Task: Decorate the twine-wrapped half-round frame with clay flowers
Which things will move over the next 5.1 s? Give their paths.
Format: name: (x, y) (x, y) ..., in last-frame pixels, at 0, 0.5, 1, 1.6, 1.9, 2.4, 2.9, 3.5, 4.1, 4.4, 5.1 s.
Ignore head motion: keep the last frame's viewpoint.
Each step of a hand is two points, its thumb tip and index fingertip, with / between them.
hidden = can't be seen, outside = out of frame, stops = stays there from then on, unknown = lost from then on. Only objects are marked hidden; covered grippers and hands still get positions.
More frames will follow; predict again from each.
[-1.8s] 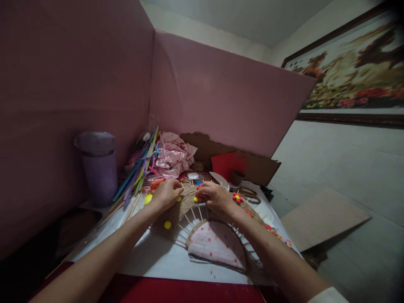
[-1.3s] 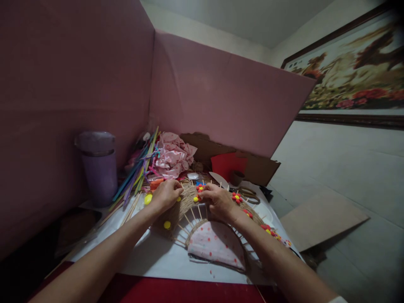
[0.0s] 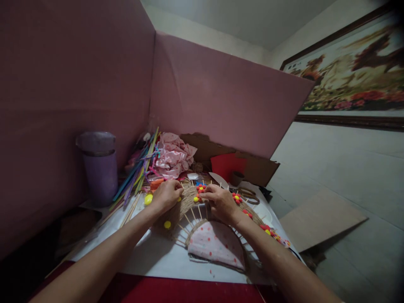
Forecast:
orange clay lump: hidden hidden (202, 214) hidden hidden hidden hidden hidden (191, 226) (189, 228) (189, 229)
left hand: (183, 188)/(183, 191) (182, 178)/(182, 186) (209, 206)/(209, 199) (217, 214)/(212, 217) (213, 217)/(208, 215) (210, 218)/(207, 214) (207, 209)/(207, 204) (215, 215)/(206, 224) (212, 215)/(213, 210) (211, 211)/(207, 220) (214, 215)/(210, 217)
right hand: (209, 200)/(197, 198) (214, 198)/(203, 190) (207, 217)/(205, 212) (214, 221)/(210, 223) (214, 221)/(212, 218) (212, 222)/(208, 218) (211, 222)/(211, 226) (213, 220)/(214, 222) (221, 217)/(215, 214) (219, 221)/(214, 218) (223, 219)/(217, 217)

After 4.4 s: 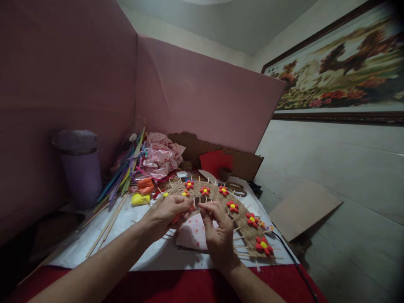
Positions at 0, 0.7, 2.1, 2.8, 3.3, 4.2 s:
orange clay lump: (175, 221) (174, 221) hidden (187, 215) (187, 213) (183, 217)
left hand: (196, 202)/(193, 212) (198, 205)/(195, 208) (200, 208)/(195, 207) (195, 207)/(199, 201) stops
right hand: (203, 211)/(199, 208) (207, 209)/(202, 207) (199, 211)/(197, 213) (196, 218)/(193, 217) (197, 217)/(194, 215) (201, 214)/(200, 218)

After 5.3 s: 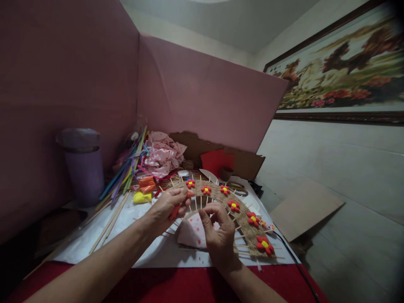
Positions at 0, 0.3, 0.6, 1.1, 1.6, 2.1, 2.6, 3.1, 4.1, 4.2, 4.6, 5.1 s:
orange clay lump: (175, 212) (170, 202) hidden hidden hidden hidden hidden hidden hidden hidden hidden hidden
left hand: (192, 192)/(193, 196) (187, 185)/(182, 187) (180, 186)/(179, 182) (181, 185)/(182, 186) (182, 187)/(184, 187) (183, 188)/(183, 189) (181, 187)/(180, 189) (174, 186)/(183, 188) (178, 190)/(179, 193) (179, 190)/(178, 193) (181, 192)/(184, 191) (183, 192)/(187, 191)
right hand: (202, 212)/(202, 216) (204, 210)/(204, 214) (199, 194)/(199, 203) (192, 203)/(190, 206) (192, 207)/(189, 206) stops

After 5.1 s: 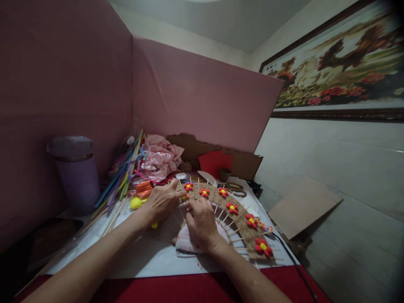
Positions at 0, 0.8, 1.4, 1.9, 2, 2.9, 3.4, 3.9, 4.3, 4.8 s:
orange clay lump: hidden hidden (171, 187) hidden hidden hidden hidden (171, 210) hidden hidden
left hand: (181, 197)/(185, 195) (181, 198)/(184, 197) (181, 188)/(181, 179) (190, 200)/(188, 202) (190, 201)/(186, 203) (191, 207)/(189, 206) (190, 208)/(186, 212) (184, 203)/(186, 197) (190, 202)/(186, 211) (191, 203)/(189, 210)
right hand: (192, 212)/(186, 210) (191, 212)/(185, 210) (189, 208)/(187, 210) (190, 212)/(189, 207) (189, 212)/(187, 210) (192, 208)/(191, 209) (191, 212)/(187, 211) (198, 201)/(196, 202) (190, 208)/(191, 208) (188, 209)/(193, 210)

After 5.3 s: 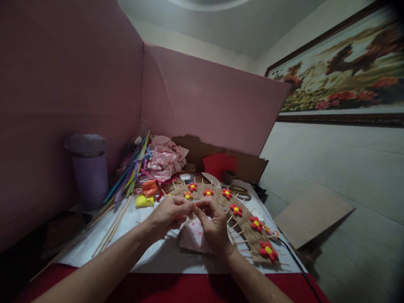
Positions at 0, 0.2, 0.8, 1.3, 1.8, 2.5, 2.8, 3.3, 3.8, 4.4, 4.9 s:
orange clay lump: hidden (177, 218) (181, 214) (183, 211) (181, 212) (182, 217) (178, 215) (177, 215) stops
left hand: (194, 200)/(191, 213) (195, 201)/(190, 212) (196, 205)/(189, 213) (190, 198)/(189, 203) (189, 197)/(188, 202) (193, 199)/(190, 214) (193, 199)/(190, 203) (192, 199)/(193, 200) stops
right hand: (194, 207)/(195, 208) (195, 208)/(194, 209) (194, 213)/(191, 215) (192, 214)/(188, 212) (187, 223)/(180, 209) (196, 214)/(189, 205) (201, 210)/(196, 198) (202, 209)/(196, 203) stops

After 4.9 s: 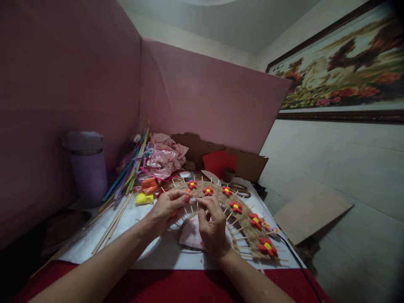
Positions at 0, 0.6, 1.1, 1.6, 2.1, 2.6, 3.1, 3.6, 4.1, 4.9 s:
orange clay lump: (174, 213) hidden hidden hidden hidden hidden hidden hidden (185, 201) hidden
small orange clay petal: (191, 195) hidden hidden hidden hidden (182, 194) (183, 193) (183, 194) hidden hidden
left hand: (191, 196)/(190, 196) (178, 191)/(180, 191) (180, 191)/(180, 195) (181, 191)/(180, 196) (184, 192)/(181, 196) (177, 198)/(183, 198) (179, 197)/(183, 197) (175, 194)/(182, 194) (187, 197)/(188, 185) (193, 201)/(189, 200)
right hand: (202, 208)/(195, 201) (192, 207)/(192, 208) (194, 208)/(191, 206) (195, 208)/(191, 207) (195, 209)/(191, 206) (196, 209)/(191, 207) (197, 209)/(191, 206) (196, 209)/(192, 206) (194, 204)/(193, 199) (192, 207)/(188, 207)

